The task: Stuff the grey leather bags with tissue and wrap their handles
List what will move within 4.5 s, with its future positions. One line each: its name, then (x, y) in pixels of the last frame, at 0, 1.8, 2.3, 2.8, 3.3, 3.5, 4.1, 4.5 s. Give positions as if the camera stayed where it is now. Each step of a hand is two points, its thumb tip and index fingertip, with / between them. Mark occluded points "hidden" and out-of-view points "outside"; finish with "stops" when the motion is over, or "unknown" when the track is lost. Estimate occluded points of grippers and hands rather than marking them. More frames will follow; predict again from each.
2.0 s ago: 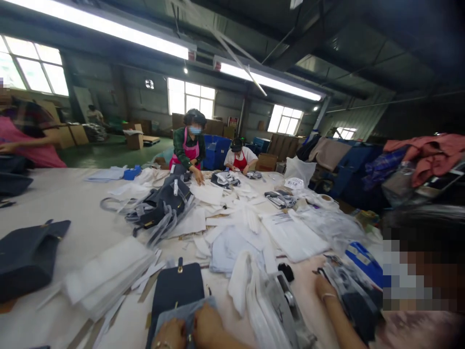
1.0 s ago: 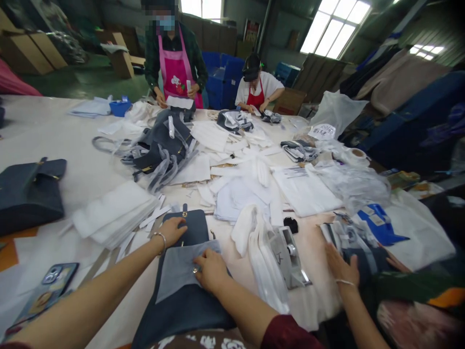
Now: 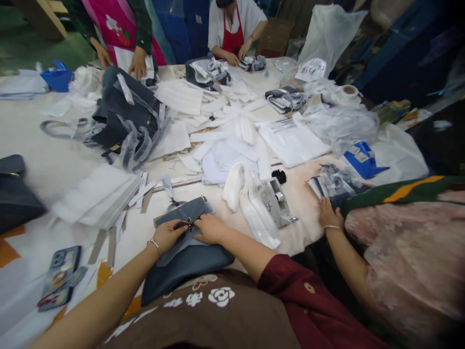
translucent white tissue sheet: (182, 243) (199, 244) (202, 239) (200, 237) (198, 240) (198, 238) (186, 245) (187, 248)
left hand: (187, 226)/(189, 226) (194, 233)/(191, 228) (195, 235)/(195, 232) (197, 235)/(194, 234) (190, 238)/(193, 237) (191, 237)/(194, 236) (188, 250)/(192, 241) unknown
right hand: (194, 239)/(193, 226) (212, 235)/(211, 229) (211, 235)/(210, 230) (207, 235)/(209, 230) (205, 239)/(207, 231) (205, 238)/(208, 231) (193, 235)/(192, 232) (189, 238)/(191, 234)

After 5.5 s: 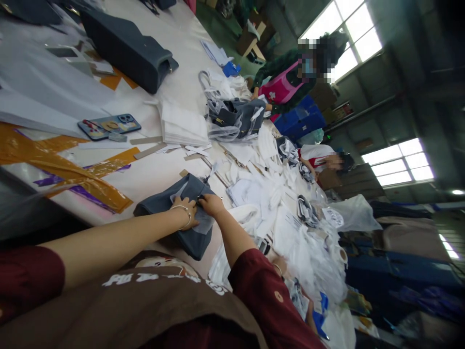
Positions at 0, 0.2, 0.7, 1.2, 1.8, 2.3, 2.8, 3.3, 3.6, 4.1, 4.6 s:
left hand: (200, 221)/(198, 211) (199, 223)/(197, 213) (198, 226)/(194, 216) (196, 227)/(194, 218) (195, 228)/(193, 219) (194, 228)/(193, 220) (194, 227)/(193, 220) (195, 230)/(193, 222) (195, 230)/(190, 222) (194, 232)/(193, 221) (193, 234)/(196, 222)
right hand: (200, 199)/(203, 202) (200, 202)/(202, 204) (197, 208)/(200, 210) (197, 213)/(194, 208) (197, 212)/(197, 211) (195, 212)/(197, 213) (196, 212)/(197, 213) (196, 212)/(197, 212) (195, 213)/(194, 209) (196, 208)/(195, 206) (199, 208)/(200, 212)

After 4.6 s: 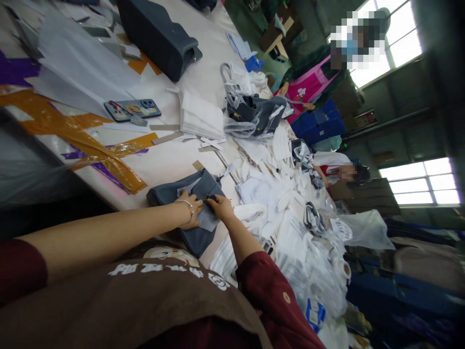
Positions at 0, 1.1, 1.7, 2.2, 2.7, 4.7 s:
grey leather bag with gold clasp: (189, 208) (189, 207) (189, 206) (189, 207) (190, 207) (194, 199)
translucent white tissue sheet: (198, 209) (199, 206) (197, 207) (194, 204) (193, 203) (206, 199)
left hand: (201, 224)/(204, 213) (208, 221)/(206, 209) (206, 220)/(202, 210) (203, 225)/(199, 213) (202, 227)/(197, 219) (204, 175)/(194, 176)
right hand: (209, 199)/(209, 203) (207, 199)/(210, 203) (203, 203)/(206, 206) (202, 204)/(203, 205) (204, 206)/(202, 206) (221, 213)/(219, 211)

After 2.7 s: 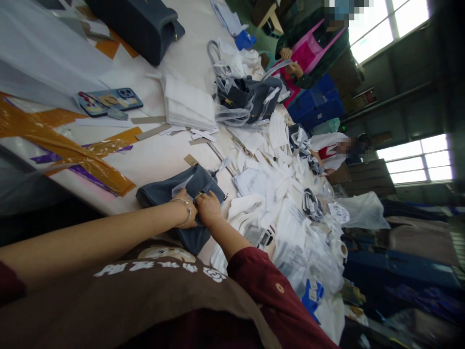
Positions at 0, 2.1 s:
translucent white tissue sheet: (186, 201) (199, 196)
left hand: (198, 225)/(192, 217) (194, 171)/(185, 173)
right hand: (198, 203)/(197, 203) (216, 209)/(215, 207)

